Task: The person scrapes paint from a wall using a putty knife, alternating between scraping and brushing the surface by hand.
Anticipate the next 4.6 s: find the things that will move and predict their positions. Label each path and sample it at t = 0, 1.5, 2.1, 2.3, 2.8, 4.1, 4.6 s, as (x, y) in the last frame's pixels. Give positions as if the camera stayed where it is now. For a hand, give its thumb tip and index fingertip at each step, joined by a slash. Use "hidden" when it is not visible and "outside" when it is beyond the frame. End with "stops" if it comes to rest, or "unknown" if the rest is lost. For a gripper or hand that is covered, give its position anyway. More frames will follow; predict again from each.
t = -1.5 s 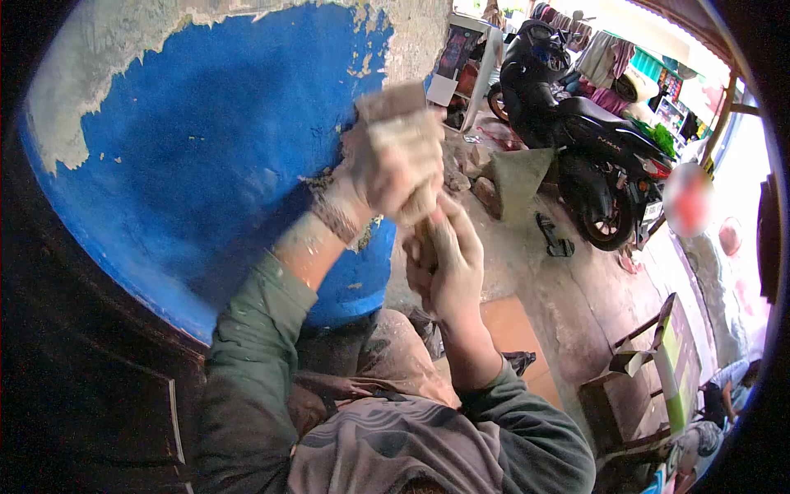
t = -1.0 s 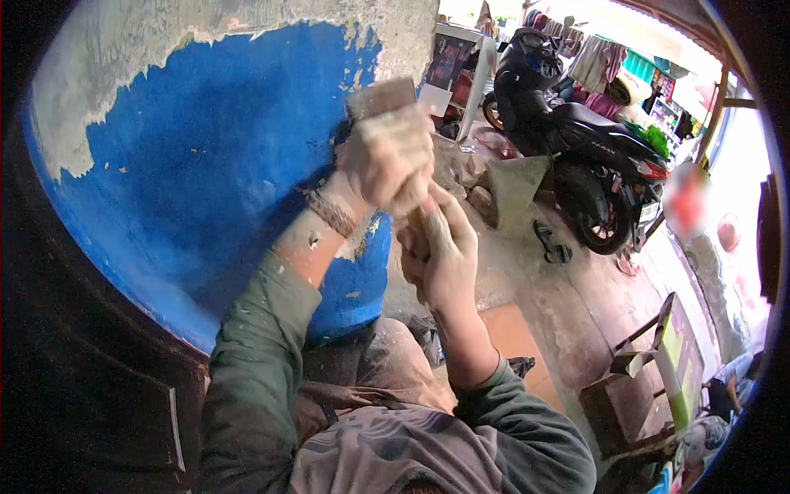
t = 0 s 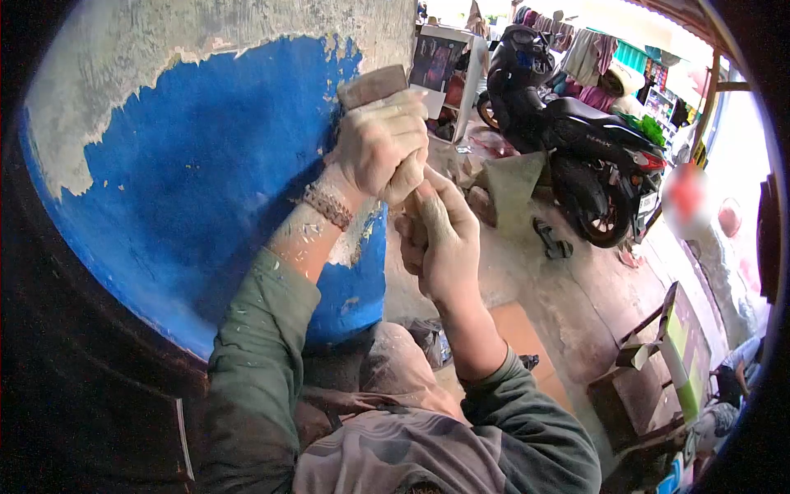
metal putty knife with wooden handle: (393, 151) (398, 140) (406, 144) (404, 113) (402, 122) (415, 94) (405, 123)
left hand: (423, 156)/(412, 151) (435, 140)/(418, 134) (437, 130)/(429, 124) (434, 97)/(419, 102) (437, 116)/(420, 113) (452, 88)/(433, 89) (447, 115)/(424, 115)
right hand: (424, 183)/(410, 164) (430, 167)/(414, 148) (442, 163)/(420, 147) (443, 145)/(420, 133) (437, 145)/(422, 125) (453, 117)/(433, 105) (441, 144)/(426, 131)

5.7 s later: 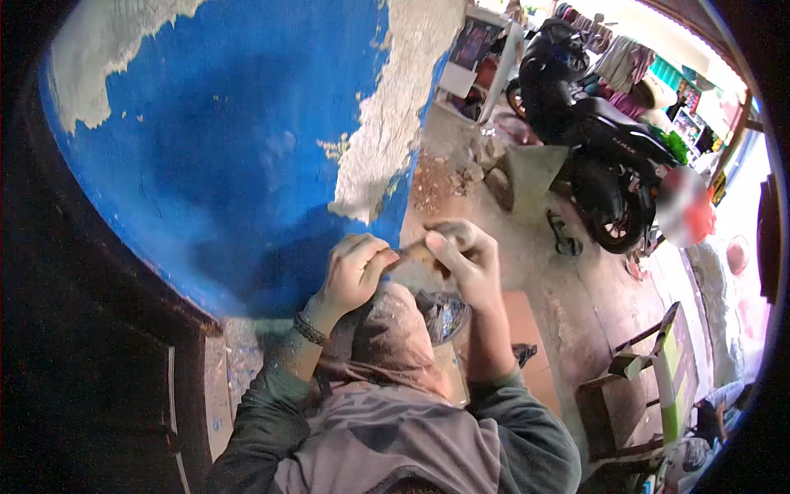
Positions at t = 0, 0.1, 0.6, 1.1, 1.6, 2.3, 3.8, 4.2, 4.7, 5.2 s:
metal putty knife with wooden handle: (397, 257) (395, 261) outside outside outside outside (499, 5) (525, 17) (489, 22) (399, 271)
left hand: (396, 254)/(390, 253) (383, 262)/(380, 263) (330, 79)/(304, 40) (313, 63)/(297, 11) (311, 64)/(296, 11) unknown
right hand: (431, 234)/(430, 231) (416, 227)/(414, 228) unknown

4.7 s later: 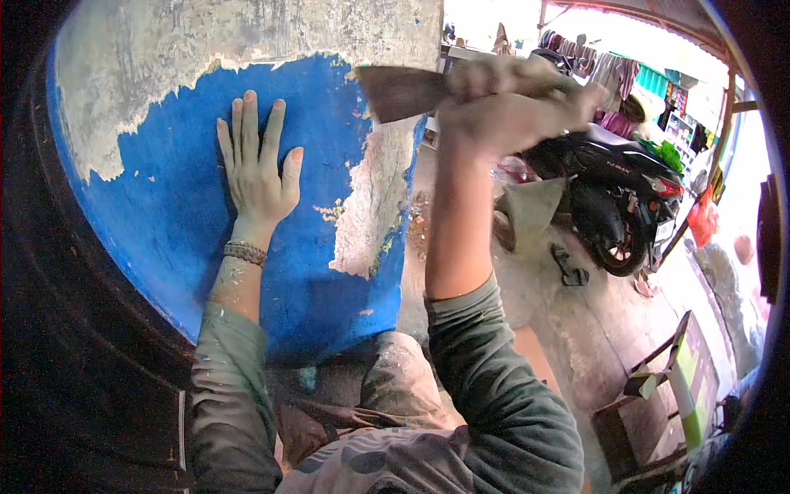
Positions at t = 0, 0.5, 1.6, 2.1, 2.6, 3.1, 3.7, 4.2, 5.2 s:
metal putty knife with wooden handle: (449, 89) (393, 322) hidden (397, 347) (358, 337) (372, 311) (363, 297) (361, 292) (363, 277)
left hand: (299, 142)/(279, 97) (331, 280)/(324, 251) (553, 337)/(554, 320) (309, 340)/(316, 351) (279, 443)/(273, 438) (358, 294)/(372, 296) (354, 268)/(367, 280) (355, 264)/(367, 277) (357, 243)/(366, 253)
right hand: (603, 104)/(515, 72) (408, 289)/(401, 296) (438, 342)/(436, 339) (409, 368)/(403, 357) (367, 355)/(365, 342) (380, 326)/(375, 305) (365, 316)/(366, 298) (364, 309)/(368, 284) (365, 293)/(365, 267)

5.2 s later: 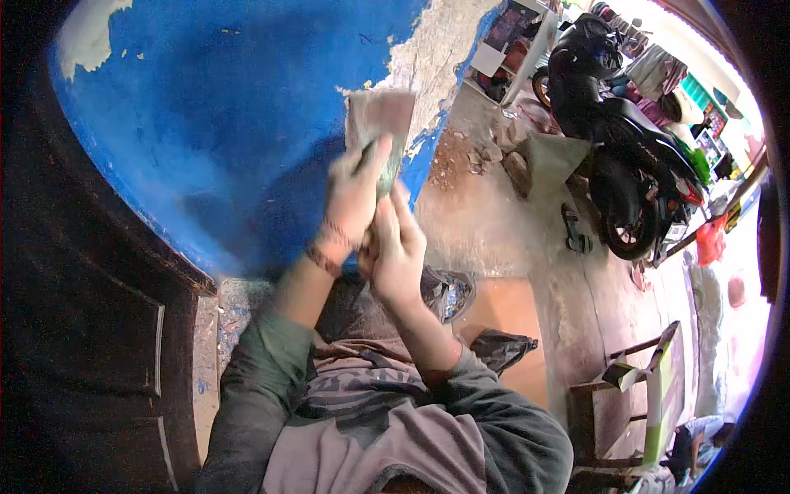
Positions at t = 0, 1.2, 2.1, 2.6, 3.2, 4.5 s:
metal putty knife with wooden handle: (383, 183) (405, 104) (422, 133) (437, 122) (451, 93) (483, 15)
left hand: (383, 140)/(390, 155) (410, 51)/(418, 74) (424, 84)/(425, 97) (441, 70)/(441, 77) (455, 36)/(457, 56) outside
right hand: (382, 202)/(386, 171) (418, 122)/(411, 102) (431, 155)/(430, 127) (447, 143)/(441, 115) (468, 109)/(450, 86) (506, 23)/(475, 27)

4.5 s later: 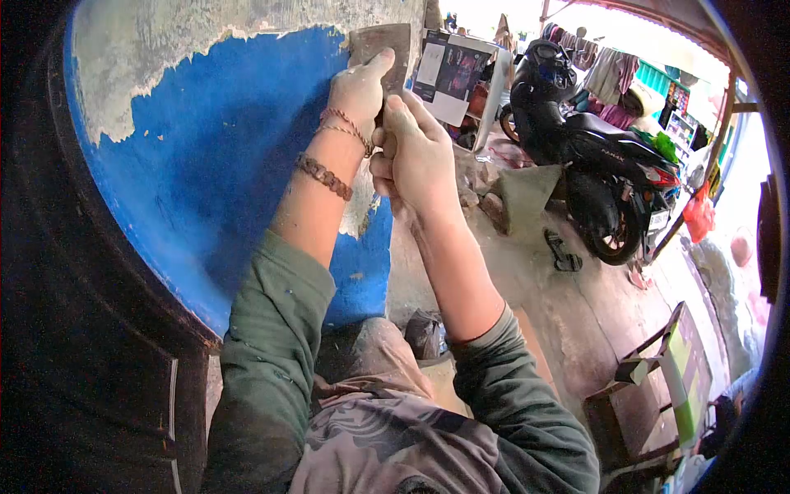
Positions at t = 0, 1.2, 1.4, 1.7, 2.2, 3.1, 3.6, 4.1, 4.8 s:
metal putty knife with wooden handle: (388, 94) (374, 147) (371, 195) (375, 141) (376, 142) (383, 103) (373, 102) (355, 270) (345, 229)
left hand: (393, 56)/(397, 73) (376, 104)/(380, 114) (372, 150)/(368, 147) (375, 96)/(384, 110) (381, 82)/(386, 99) (384, 63)/(388, 80) (366, 70)/(379, 82) (331, 231)/(349, 236) (337, 188)/(354, 213)
right hand: (394, 99)/(379, 107) (375, 161)/(374, 145) (373, 205)/(371, 191) (377, 153)/(376, 137) (379, 143)/(367, 135) (391, 107)/(370, 104) (380, 115)/(368, 119) (364, 285)/(354, 266) (352, 240)/(343, 223)

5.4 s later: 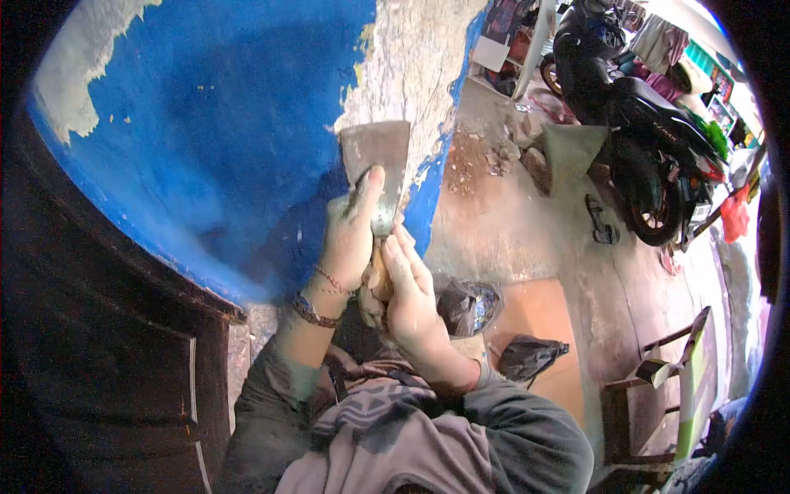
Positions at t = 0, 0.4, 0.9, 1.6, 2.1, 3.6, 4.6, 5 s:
metal putty knife with wooden handle: (381, 222) (384, 204) (389, 167) (394, 152) (409, 160) (416, 114) outside outside
left hand: (376, 156)/(394, 181) (380, 148)/(396, 166) (392, 95)/(408, 117) (388, 87)/(403, 105) (403, 82)/(415, 89) (406, 25)/(407, 35) outside outside
right hand: (389, 228)/(379, 199) (394, 224)/(386, 195) (406, 188)/(389, 156) (414, 181)/(394, 161) (437, 177)/(410, 183) (451, 117)/(415, 119) outside/(404, 7) outside/(404, 4)

